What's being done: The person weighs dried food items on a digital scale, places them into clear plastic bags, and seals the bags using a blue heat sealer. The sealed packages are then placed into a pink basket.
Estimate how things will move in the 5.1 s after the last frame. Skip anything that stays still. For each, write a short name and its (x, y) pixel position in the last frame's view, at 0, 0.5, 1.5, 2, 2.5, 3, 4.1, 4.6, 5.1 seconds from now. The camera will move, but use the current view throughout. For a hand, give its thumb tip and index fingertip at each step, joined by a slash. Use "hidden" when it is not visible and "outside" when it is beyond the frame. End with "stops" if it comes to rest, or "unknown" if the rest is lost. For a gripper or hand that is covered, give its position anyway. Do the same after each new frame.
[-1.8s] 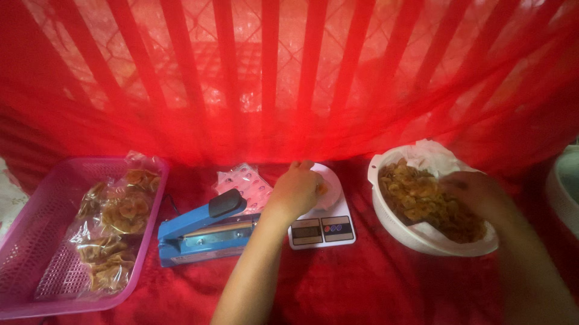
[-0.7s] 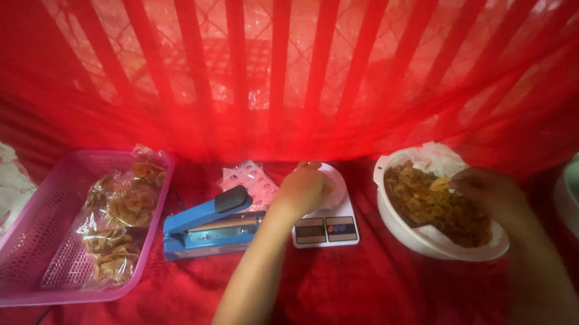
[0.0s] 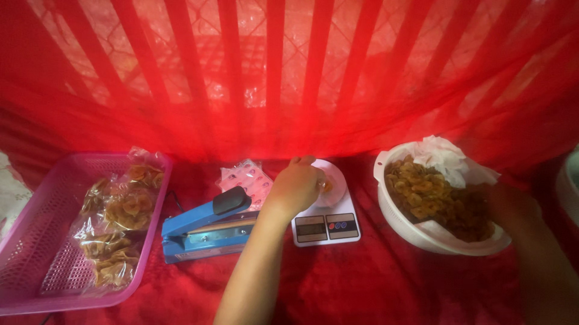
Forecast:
left hand: (319, 186)/(323, 188) (318, 187)/(323, 190) (319, 187)/(318, 187) (323, 193)/(332, 189) (332, 194)/(327, 189) (309, 187)/(319, 186) (318, 189)/(328, 189) (315, 187)/(321, 187) (306, 187)/(316, 183)
right hand: (487, 197)/(488, 195) (464, 186)/(461, 181) (404, 160)/(403, 151) (388, 184)/(379, 175) (352, 201)/(340, 194) (317, 191)/(325, 179) (479, 218)/(479, 211) (444, 205)/(446, 203) (343, 188)/(340, 178)

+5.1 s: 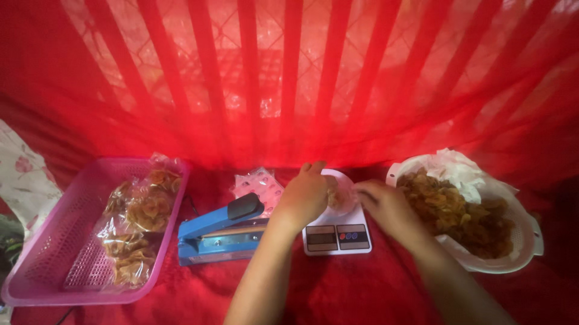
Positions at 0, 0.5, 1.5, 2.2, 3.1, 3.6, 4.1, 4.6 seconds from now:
small clear plastic bag of dried chips: (339, 197) (340, 202) (341, 195) (342, 196) (348, 185) (351, 194) (352, 197) (352, 202)
left hand: (322, 195)/(332, 192) (339, 200)/(334, 191) (324, 196)/(318, 187) (322, 189)/(320, 188) (347, 169)/(347, 165) (343, 185)/(343, 179) (348, 184)/(348, 178) (354, 184)/(353, 178)
right hand: (358, 197)/(355, 187) (384, 198)/(385, 192) (362, 200)/(362, 194) (368, 191)/(368, 194) (368, 183)/(360, 173) (369, 197)/(356, 182) (372, 200)/(354, 186) (371, 203)/(355, 192)

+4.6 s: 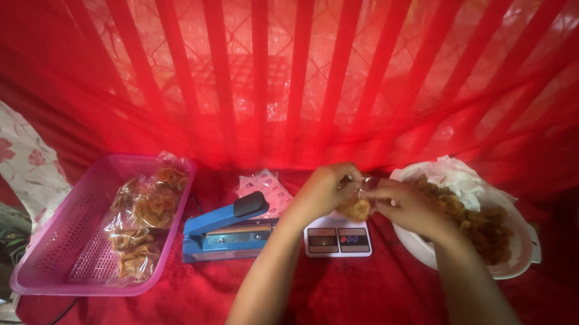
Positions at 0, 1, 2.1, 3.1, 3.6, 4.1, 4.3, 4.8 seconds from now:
small clear plastic bag of dried chips: (356, 203) (353, 197) (349, 193) (354, 166) stops
left hand: (358, 185)/(357, 179) (351, 175)/(351, 171) (353, 172)/(353, 155) (345, 155)/(344, 148) (331, 146)/(345, 150) (330, 145)/(344, 151) (330, 146)/(346, 150) (328, 148)/(342, 149)
right hand: (374, 204)/(358, 193) (370, 206)/(369, 201) (373, 201)/(358, 191) (372, 150)/(368, 152) (373, 154)/(369, 152) (369, 155)/(368, 154) (364, 161)/(366, 164) (374, 161)/(370, 156)

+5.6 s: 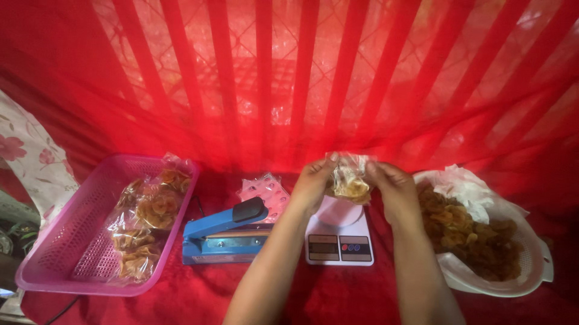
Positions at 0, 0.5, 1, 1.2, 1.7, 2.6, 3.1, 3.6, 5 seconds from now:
small clear plastic bag of dried chips: (350, 179) (346, 180) (346, 185) (344, 186) (324, 196) (229, 231) (226, 237) (225, 237) (221, 237)
left hand: (334, 156)/(346, 163) (333, 156)/(342, 163) (330, 156)/(338, 164) (328, 157)/(336, 165) (315, 196)/(297, 178) (242, 259)/(233, 240) (232, 263)/(222, 249) (231, 260)/(223, 248) (236, 255)/(216, 244)
right hand: (371, 163)/(367, 158) (366, 169)/(363, 160) (369, 168)/(363, 166) (364, 172)/(357, 166) (320, 180)/(314, 180) (252, 249)/(241, 248) (252, 252)/(235, 251) (258, 273)/(238, 257) (240, 263)/(221, 237)

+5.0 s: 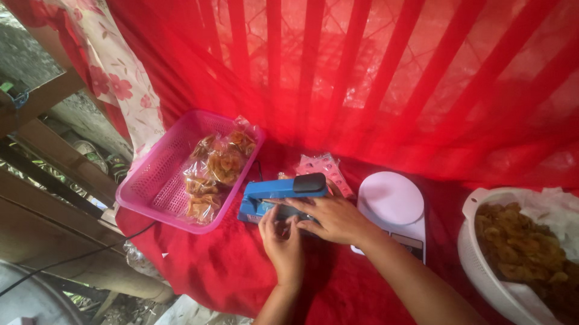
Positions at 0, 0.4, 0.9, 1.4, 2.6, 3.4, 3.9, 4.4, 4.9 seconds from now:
small clear plastic bag of dried chips: (286, 200) (287, 199) (287, 184) (290, 184) (293, 184) (286, 186) (287, 199) (292, 188) (294, 184)
left hand: (295, 220)/(279, 206) (296, 219)/(274, 204) (296, 221)/(271, 205) (294, 220)/(264, 208) (293, 213)/(301, 219) (291, 209)/(297, 218) (297, 212)/(305, 218) stops
right hand: (300, 228)/(287, 200) (336, 186)/(328, 162) (316, 207)/(310, 191) (319, 213)/(314, 198) (324, 210)/(315, 199) (320, 204)/(307, 192) (315, 196)/(300, 184) (318, 213)/(307, 197) (319, 211)/(313, 199)

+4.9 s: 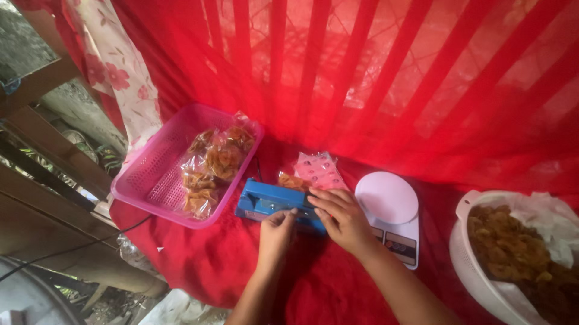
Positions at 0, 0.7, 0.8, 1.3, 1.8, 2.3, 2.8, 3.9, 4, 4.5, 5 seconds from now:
small clear plastic bag of dried chips: (291, 182) (292, 183) (292, 182) (291, 184) (291, 182) (288, 177) (378, 197) (387, 184) (387, 187) (385, 186) (387, 191)
left hand: (294, 211)/(300, 217) (295, 211)/(300, 216) (295, 211)/(301, 216) (296, 212)/(301, 217) (297, 211)/(302, 216) (298, 205)/(304, 207) (375, 185)/(380, 192) (379, 184)/(384, 179) (380, 184)/(385, 179) (376, 181)/(381, 179) (371, 179)/(375, 186)
right hand: (316, 210)/(310, 198) (317, 209)/(311, 197) (316, 209)/(310, 198) (315, 209)/(310, 198) (315, 208)/(309, 197) (310, 191)/(304, 172) (373, 213)/(370, 182) (390, 188)/(387, 179) (391, 187)/(390, 179) (394, 186)/(391, 176) (412, 180)/(402, 178)

